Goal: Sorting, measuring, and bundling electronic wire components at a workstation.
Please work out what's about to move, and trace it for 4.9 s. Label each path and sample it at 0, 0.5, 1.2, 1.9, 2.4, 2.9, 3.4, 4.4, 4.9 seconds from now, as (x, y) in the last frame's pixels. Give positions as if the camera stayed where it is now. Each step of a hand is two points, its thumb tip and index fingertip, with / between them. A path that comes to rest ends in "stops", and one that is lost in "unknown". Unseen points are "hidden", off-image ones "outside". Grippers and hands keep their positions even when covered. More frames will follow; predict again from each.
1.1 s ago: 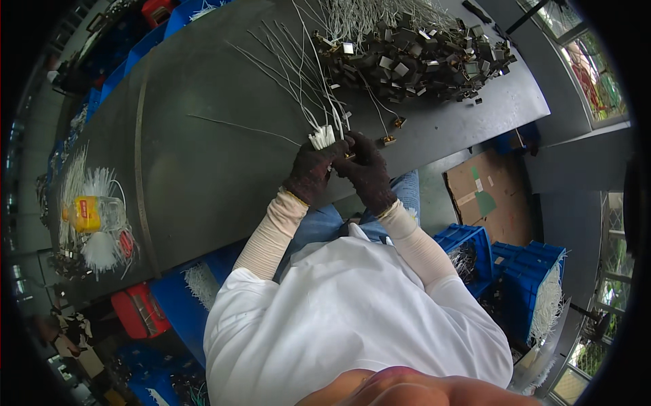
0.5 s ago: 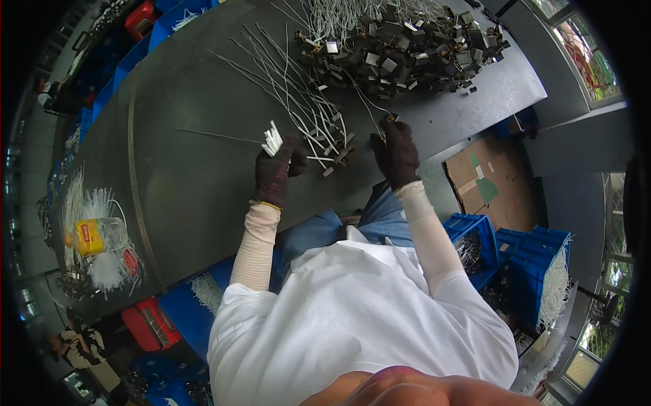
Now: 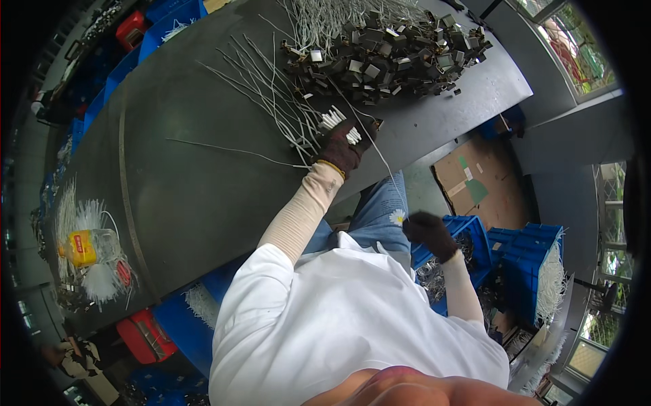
bunch of short white sleeves: (339, 125) (286, 102) (293, 116) (298, 151) (294, 131) (310, 99) (292, 96) (307, 160) (290, 156)
white wire with metal terminal: (374, 147) (380, 185) (352, 165) (294, 109) hidden hidden hidden hidden hidden
white wire with metal terminal: (355, 108) (355, 108) (355, 108) (355, 108) (343, 102) (383, 164) (384, 173) (299, 98) (283, 112)
left hand: (361, 131)/(361, 120) (298, 94)/(301, 92) (304, 107)/(308, 103) (322, 146)/(326, 146) (317, 142)/(321, 139) (332, 115)/(332, 92) (301, 87)/(307, 84) (336, 169)/(343, 157) (309, 149)/(321, 143)
right hand: (407, 226)/(406, 226) (434, 266)/(433, 262) (398, 226)/(395, 220) (335, 164)/(337, 137) (372, 137)/(372, 130) (425, 260)/(421, 259) (432, 262)/(429, 258) (360, 170)/(352, 151) (341, 163)/(333, 149)

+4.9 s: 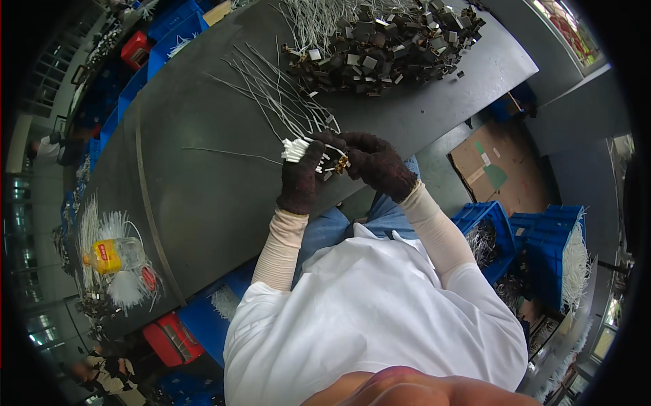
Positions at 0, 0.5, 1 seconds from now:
bunch of short white sleeves: (297, 151) (284, 128) (274, 237)
white wire with metal terminal: (283, 110) (250, 101) hidden
left hand: (315, 143)/(326, 136) (304, 124)/(309, 121) (287, 245)/(288, 243)
right hand: (347, 154)/(340, 141) (332, 141)/(324, 136) (445, 192)/(445, 188)

